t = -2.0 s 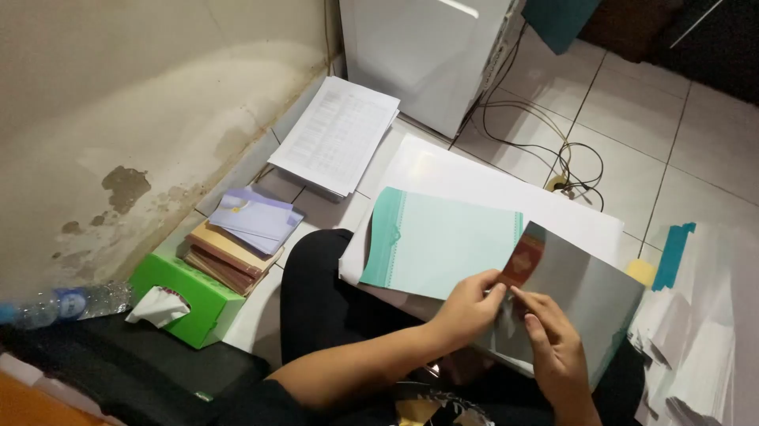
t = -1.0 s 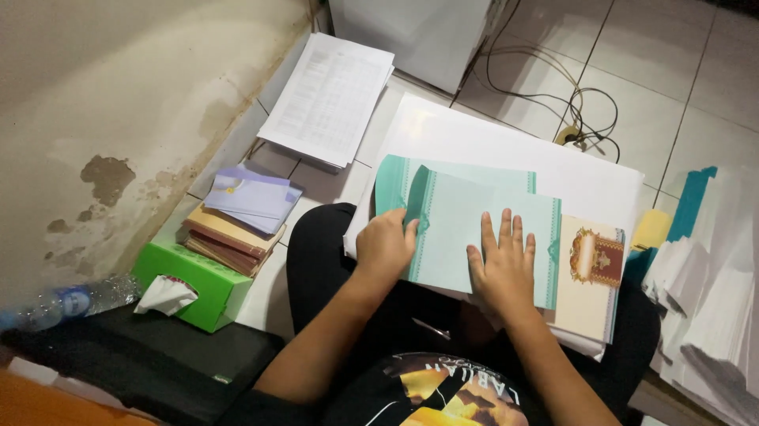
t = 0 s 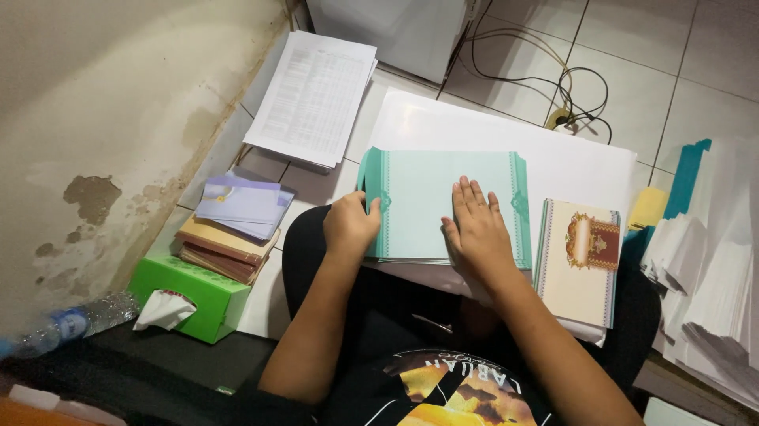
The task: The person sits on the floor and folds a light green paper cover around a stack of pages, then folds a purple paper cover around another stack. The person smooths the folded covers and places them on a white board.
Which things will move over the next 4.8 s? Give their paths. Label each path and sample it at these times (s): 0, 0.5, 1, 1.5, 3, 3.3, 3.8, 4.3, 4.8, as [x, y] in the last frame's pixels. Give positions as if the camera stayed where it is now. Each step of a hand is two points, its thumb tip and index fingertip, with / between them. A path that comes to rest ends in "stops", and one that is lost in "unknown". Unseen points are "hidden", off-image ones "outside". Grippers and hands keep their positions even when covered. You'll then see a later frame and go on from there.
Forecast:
left hand: [376, 203]/[367, 214] [380, 203]/[350, 169] [381, 206]/[377, 179] [400, 186]/[400, 164] [434, 197]/[413, 166] [418, 202]/[410, 172] [396, 194]/[378, 169] [481, 228]/[480, 198] [474, 227]/[475, 198]
right hand: [442, 218]/[454, 187] [431, 226]/[446, 190] [476, 215]/[509, 187] [417, 270]/[431, 210] [451, 208]/[450, 176] [447, 188]/[455, 159] [471, 215]/[512, 184] [498, 218]/[514, 190] [549, 289]/[618, 270]

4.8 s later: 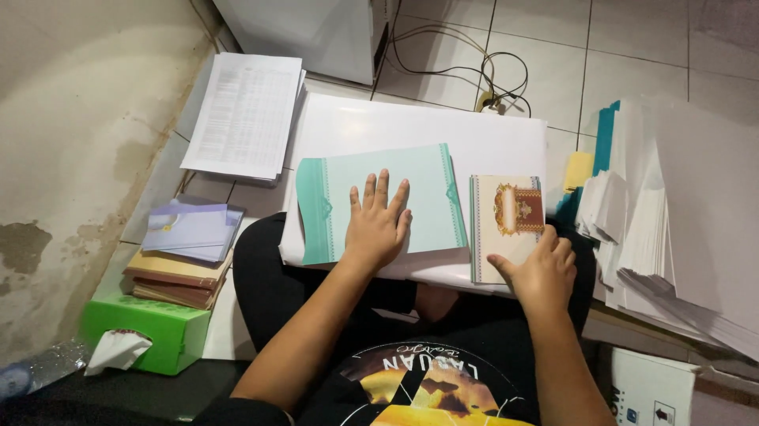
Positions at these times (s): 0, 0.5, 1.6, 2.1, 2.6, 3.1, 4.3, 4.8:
green and cream folding card: [508, 227] [478, 209] [397, 202] [392, 202] [387, 202] [387, 203] [377, 199] [377, 199]
left hand: [408, 210]/[407, 183] [426, 211]/[427, 214] [345, 189]/[339, 192] [331, 203]/[294, 167] [362, 199]/[328, 173] [372, 177]/[327, 156] [503, 283]/[491, 234] [504, 257]/[510, 249]
right hand: [490, 258]/[548, 229] [481, 240]/[484, 200] [386, 220]/[386, 188] [384, 217]/[382, 182] [384, 213]/[384, 180] [379, 203]/[381, 172] [554, 237]/[533, 218] [595, 228]/[551, 219]

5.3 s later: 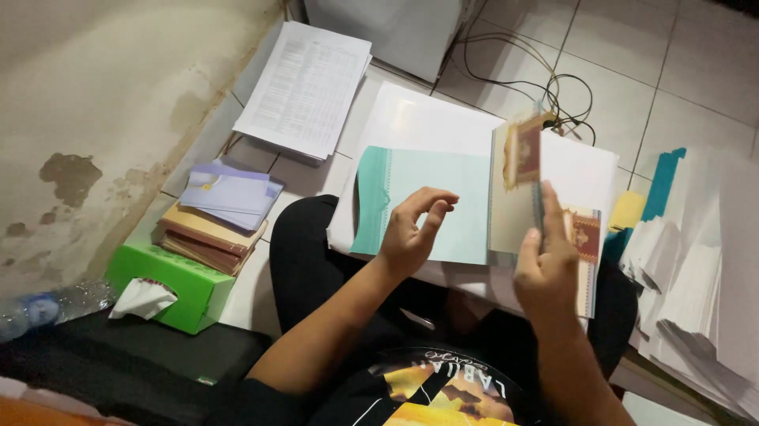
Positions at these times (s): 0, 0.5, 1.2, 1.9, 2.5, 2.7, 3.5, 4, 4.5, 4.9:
green and cream folding card: [517, 189] [441, 201] [446, 207] [444, 206] [447, 207] [442, 206] [438, 204] [437, 205] [436, 200] [436, 199]
left hand: [446, 204]/[460, 200] [426, 189]/[431, 200] [394, 198]/[381, 198] [414, 206]/[377, 167] [397, 218]/[372, 166] [377, 213]/[364, 173] [436, 213]/[432, 173] [438, 189]/[417, 153] [452, 190]/[447, 161] [459, 191]/[456, 164]
right hand: [533, 237]/[544, 182] [426, 238]/[455, 187] [488, 241]/[519, 204] [440, 217]/[446, 184] [439, 216]/[446, 184] [439, 217]/[446, 184] [438, 185]/[443, 154] [444, 208]/[452, 176] [467, 220]/[472, 188] [548, 282]/[606, 265]

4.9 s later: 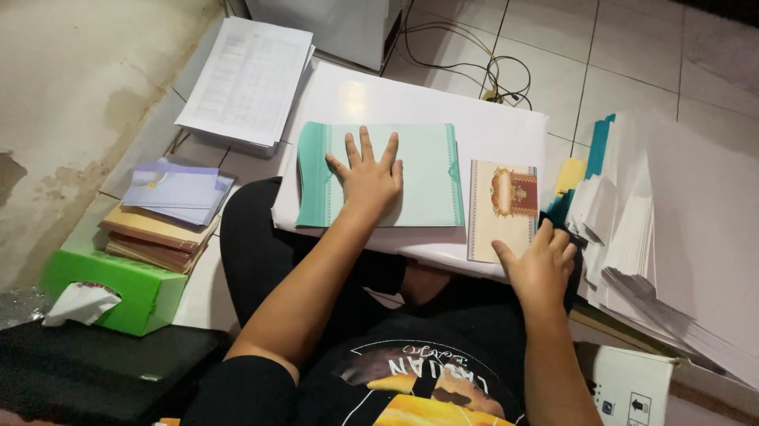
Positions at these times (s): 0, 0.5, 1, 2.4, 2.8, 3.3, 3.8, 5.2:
stack of light green paper covers: [381, 175] [381, 175] [381, 175] [381, 175] [381, 175] [381, 175] [381, 175] [345, 172]
green and cream folding card: [503, 212] [499, 212] [426, 157] [385, 170] [385, 173] [384, 173] [379, 171] hidden
left hand: [399, 162]/[395, 137] [393, 168]/[387, 142] [401, 148]/[406, 169] [330, 153]/[321, 172] [321, 160]/[307, 159] [325, 160]/[309, 158] [372, 173]/[355, 143] [286, 154]/[272, 145]
right hand: [496, 244]/[547, 222] [499, 242]/[543, 236] [417, 199]/[411, 186] [444, 189]/[450, 183] [445, 197]/[463, 175] [375, 189]/[387, 160] [377, 187]/[386, 155] [398, 164]/[438, 144]

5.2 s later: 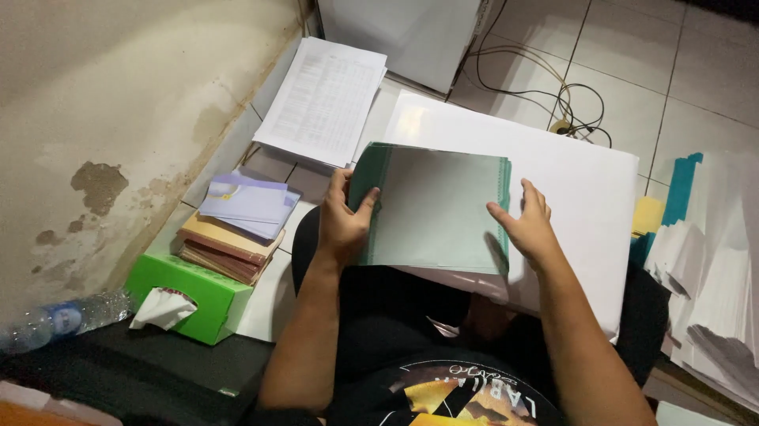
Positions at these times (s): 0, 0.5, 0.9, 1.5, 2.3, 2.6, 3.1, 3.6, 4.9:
stack of light green paper covers: [431, 209] [503, 210] [506, 212] [504, 217] [521, 187] [542, 187] [515, 202] [469, 217] [468, 215]
left hand: [378, 190]/[365, 181] [421, 206]/[402, 172] [433, 203]/[420, 190] [434, 209]/[425, 191] [471, 205]/[455, 176] [486, 197]/[469, 172] [468, 204]/[458, 193] [446, 190]/[429, 185] [455, 190]/[432, 188]
right hand: [486, 205]/[524, 184] [568, 228]/[591, 214] [568, 233]/[580, 219] [443, 214]/[469, 179] [572, 189]/[570, 159] [568, 193]/[576, 178] [568, 204]/[567, 198] [500, 188]/[510, 184] [487, 175]/[505, 149]

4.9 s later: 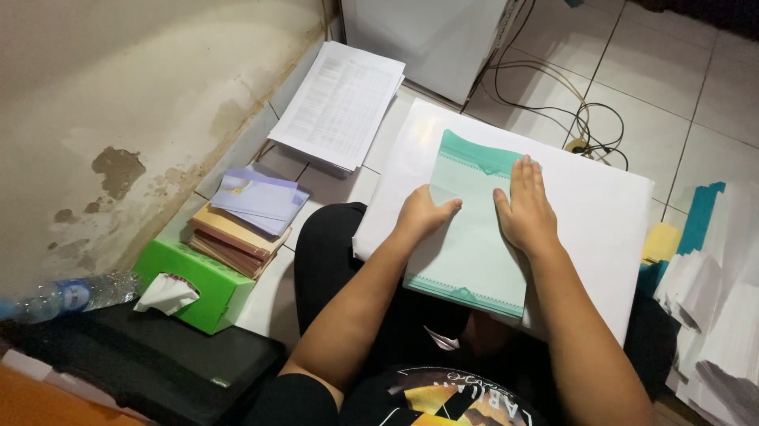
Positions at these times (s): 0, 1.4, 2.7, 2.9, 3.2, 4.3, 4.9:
stack of light green paper covers: [474, 227] [485, 228] [540, 199] [539, 205] [540, 204] [536, 212] [449, 233]
left hand: [463, 201]/[441, 197] [460, 206]/[441, 202] [493, 198]/[475, 196] [494, 202]/[475, 198] [497, 207]/[475, 190] [500, 203]/[481, 187] [407, 239]/[400, 216]
right hand: [497, 189]/[517, 164] [532, 219]/[546, 208] [547, 244]/[566, 222] [548, 246]/[569, 223] [547, 248]/[571, 222] [566, 248]/[584, 220] [491, 227]/[494, 211]

